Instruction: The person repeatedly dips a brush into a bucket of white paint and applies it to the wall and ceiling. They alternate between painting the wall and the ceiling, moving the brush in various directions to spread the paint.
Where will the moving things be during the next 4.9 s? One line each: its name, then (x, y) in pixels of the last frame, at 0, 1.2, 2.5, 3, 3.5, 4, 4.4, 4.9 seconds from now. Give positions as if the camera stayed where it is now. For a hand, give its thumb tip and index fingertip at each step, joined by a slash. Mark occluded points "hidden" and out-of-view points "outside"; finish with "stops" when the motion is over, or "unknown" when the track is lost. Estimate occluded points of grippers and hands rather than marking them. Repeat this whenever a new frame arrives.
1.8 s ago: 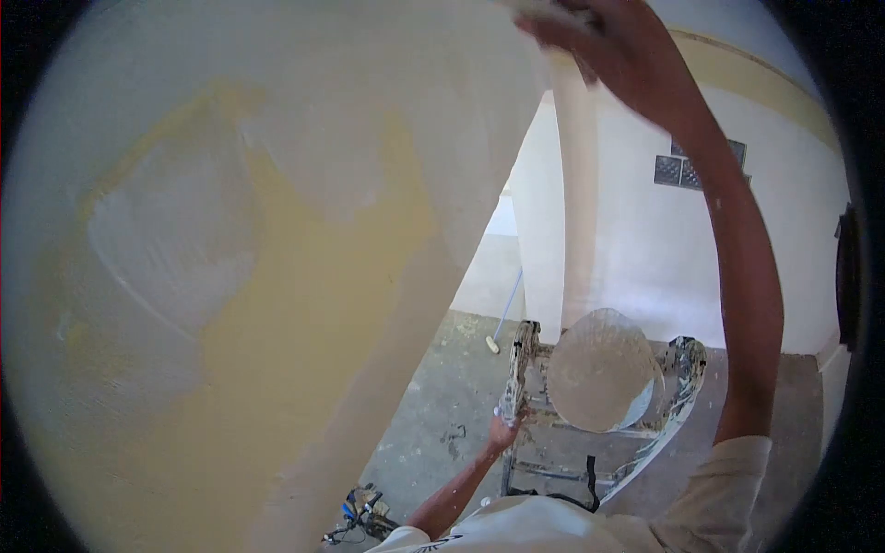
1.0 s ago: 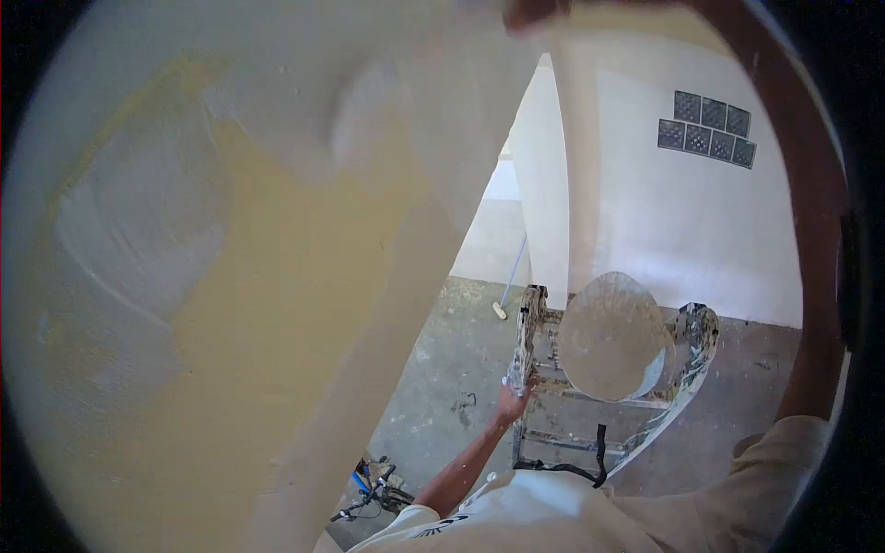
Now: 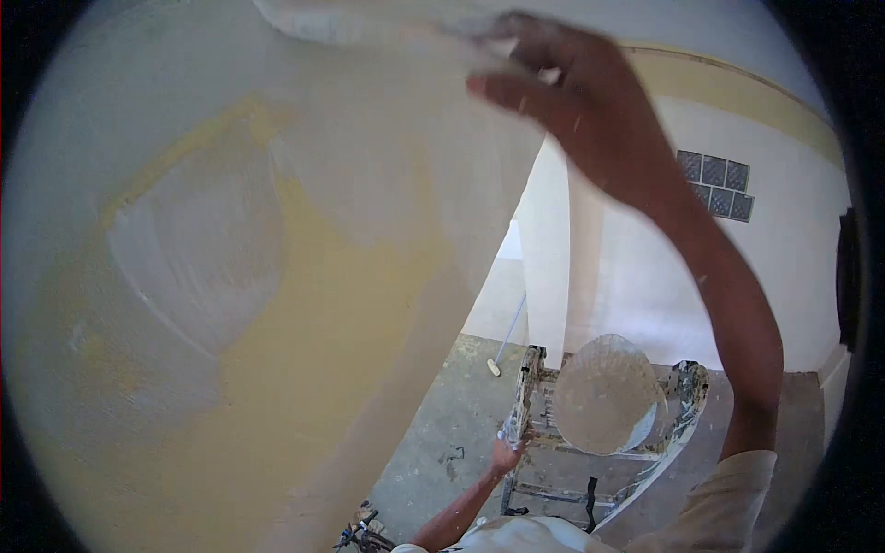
wide paint-covered paintbrush: (401, 30) (461, 301) (679, 309) (673, 308) (672, 321) (665, 319) stops
left hand: (529, 436)/(530, 429) (528, 435)/(525, 424) (488, 536)/(490, 536) (483, 550)/(487, 548) (492, 547)/(491, 547) (504, 524)/(503, 520) (504, 518)/(498, 516) (479, 521)/(477, 523)
right hand: (499, 100)/(520, 85) (522, 368)/(522, 333) (681, 350)/(686, 347) (671, 347)/(683, 344) (666, 349)/(680, 345) stops

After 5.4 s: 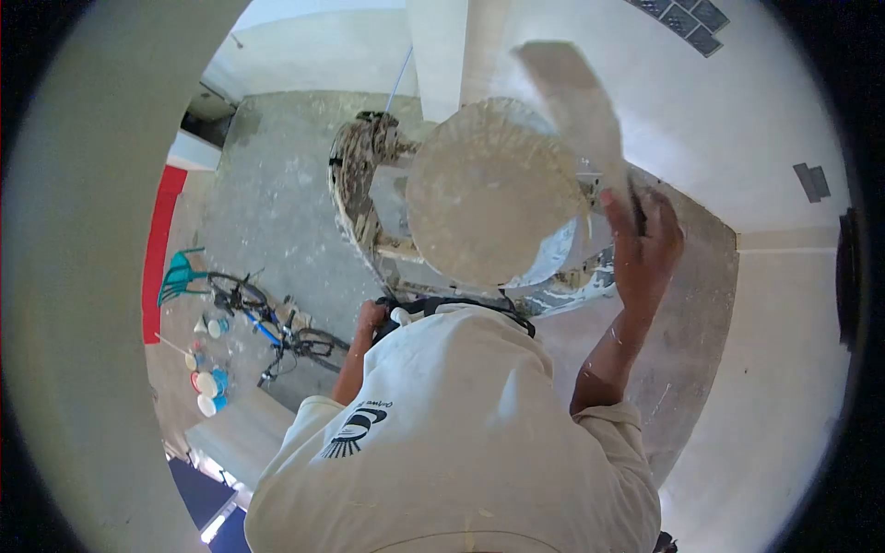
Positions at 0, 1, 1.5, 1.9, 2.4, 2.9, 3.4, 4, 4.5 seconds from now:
wide paint-covered paintbrush: (592, 127) (531, 228) (565, 222) (621, 297) outside hidden hidden hidden hidden
left hand: (385, 312)/(380, 310) (380, 251)/(379, 234) stops
right hand: (622, 194)/(639, 182) (578, 259)/(578, 228) (589, 261)/(597, 236) (611, 258)/(609, 284) (717, 146)/(736, 69) unknown

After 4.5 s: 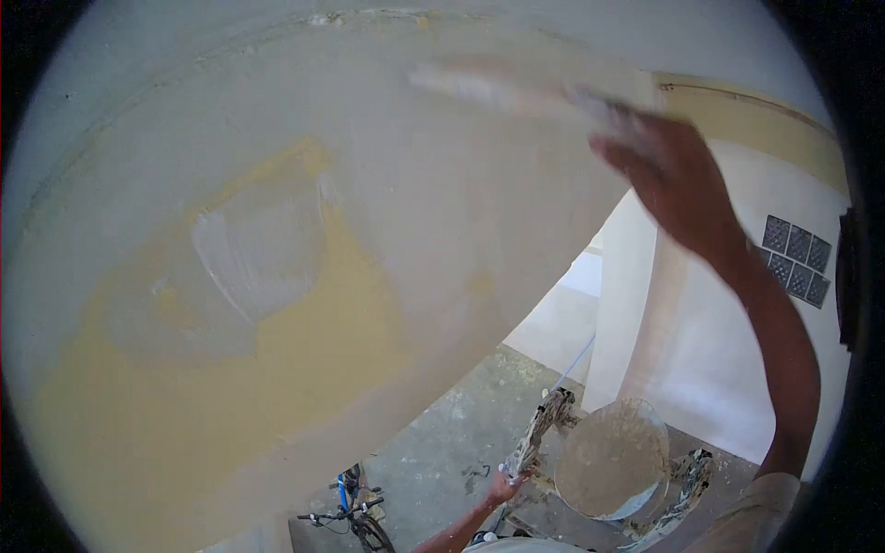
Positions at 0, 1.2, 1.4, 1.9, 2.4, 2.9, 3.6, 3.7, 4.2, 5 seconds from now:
wide paint-covered paintbrush: (532, 97) (536, 336) (517, 281) (517, 326) (565, 37) (518, 371) (517, 132) (523, 239) (574, 118) (593, 240)
right hand: (613, 150)/(597, 105) (590, 393)/(581, 350) (577, 347)/(573, 307) (564, 383)/(563, 348) (627, 111)/(624, 77) (576, 412)/(565, 373) (591, 183)/(581, 138) (591, 293)/(581, 247) (641, 198)/(643, 162) (648, 283)/(644, 251)

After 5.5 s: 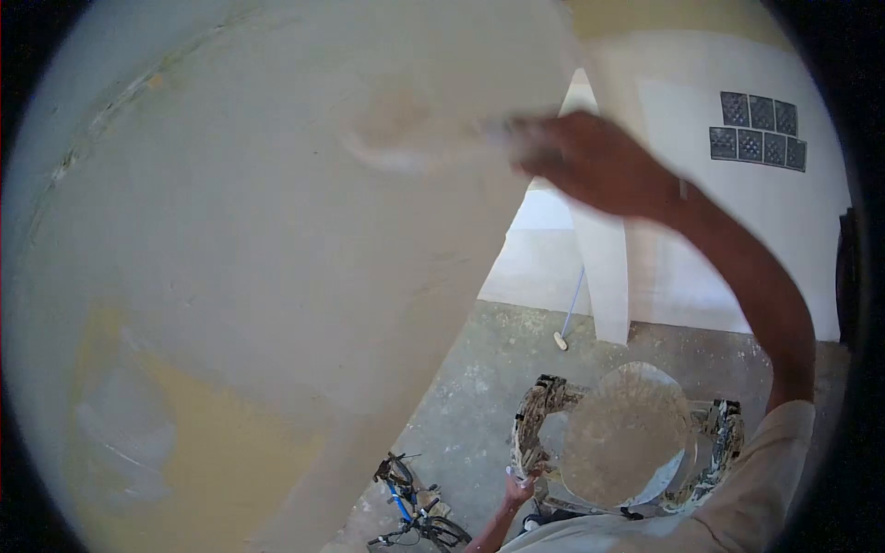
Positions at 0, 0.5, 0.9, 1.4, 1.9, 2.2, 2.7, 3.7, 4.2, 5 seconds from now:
wide paint-covered paintbrush: (442, 142) (474, 95) (452, 131) (463, 86) (489, 199) (504, 339) (149, 298) (466, 478) (167, 462) (142, 472)
right hand: (532, 168)/(509, 130) (568, 140)/(547, 99) (530, 157)/(516, 129) (573, 120)/(567, 83) (564, 230)/(551, 201) (591, 368)/(575, 335) (205, 382)/(194, 286) (488, 518)/(493, 500) outside outside/(186, 523)

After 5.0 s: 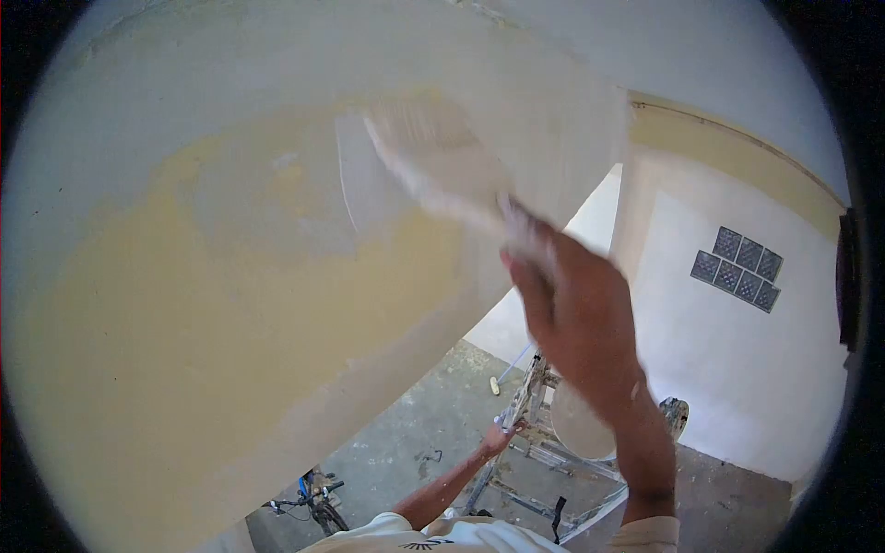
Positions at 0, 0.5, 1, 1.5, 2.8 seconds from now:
wide paint-covered paintbrush: (454, 177) (456, 205) (475, 242) (454, 279) (608, 421)
right hand: (535, 262)/(533, 216) (553, 266)/(545, 219) (557, 299)/(554, 254) (530, 357)/(528, 316) (626, 440)/(635, 431)

